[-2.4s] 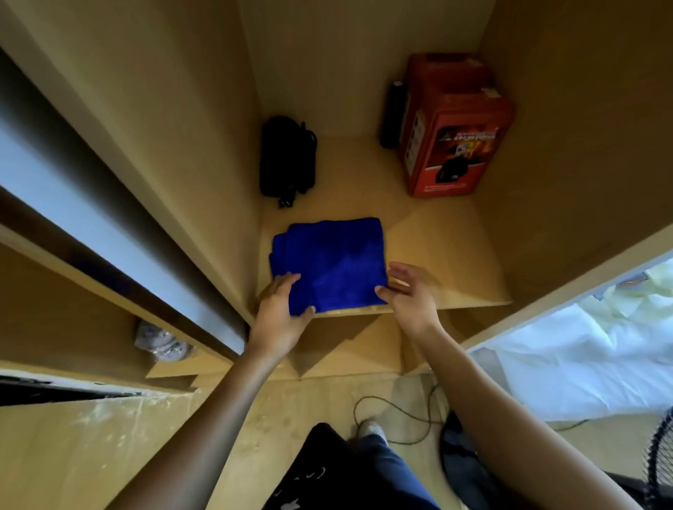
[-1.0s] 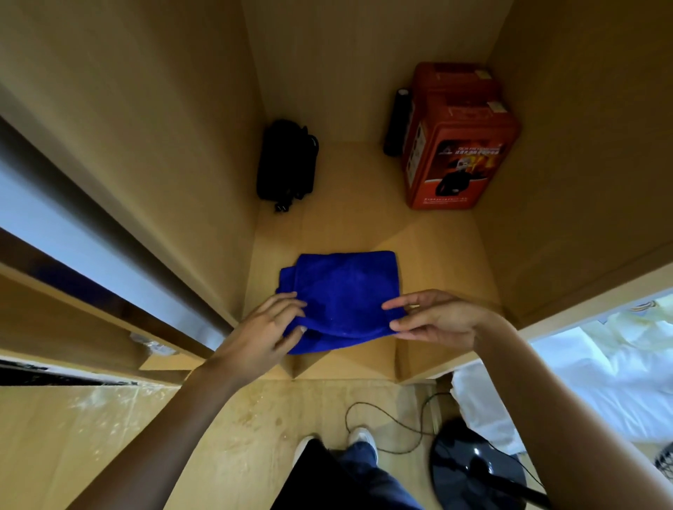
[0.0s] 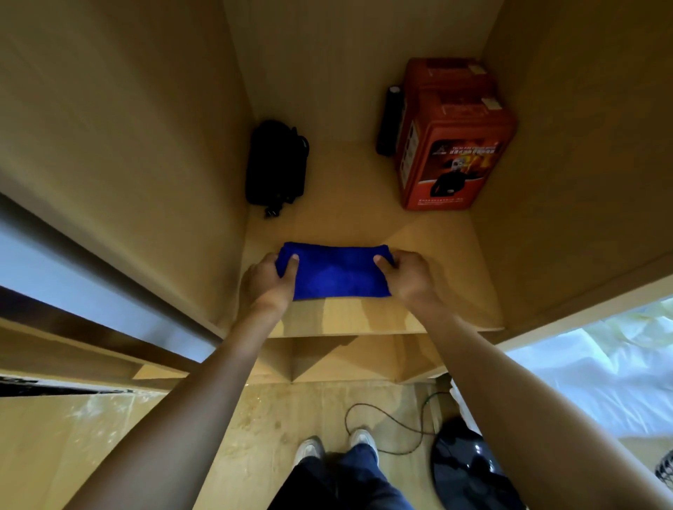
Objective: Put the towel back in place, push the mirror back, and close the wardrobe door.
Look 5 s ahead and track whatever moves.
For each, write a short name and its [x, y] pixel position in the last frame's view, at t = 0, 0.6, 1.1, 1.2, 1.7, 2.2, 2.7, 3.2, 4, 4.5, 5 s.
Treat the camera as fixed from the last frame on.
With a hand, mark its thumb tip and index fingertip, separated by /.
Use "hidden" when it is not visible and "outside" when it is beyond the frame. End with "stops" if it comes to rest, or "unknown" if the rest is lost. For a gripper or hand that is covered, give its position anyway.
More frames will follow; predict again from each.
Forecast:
blue towel: [336, 271] [335, 274] [336, 275] [336, 275] [338, 287] [306, 356] outside [118, 465] [199, 360] [223, 339] [226, 340]
left hand: [293, 252]/[288, 271] [327, 269]/[319, 253] [308, 276]/[269, 279] [311, 272]/[281, 291] [316, 290]/[302, 286] [278, 382]/[269, 359] outside [72, 486]/[74, 464] [173, 365]/[172, 355] [199, 342]/[192, 328] [214, 342]/[219, 328]
right hand: [376, 252]/[381, 261] [343, 264]/[345, 242] [364, 266]/[393, 272] [362, 265]/[392, 271] [361, 278]/[367, 275] [333, 348]/[334, 328] outside/[185, 478] [139, 458]/[153, 436] [214, 358]/[225, 345] [235, 335]/[250, 322] [225, 339]/[238, 324]

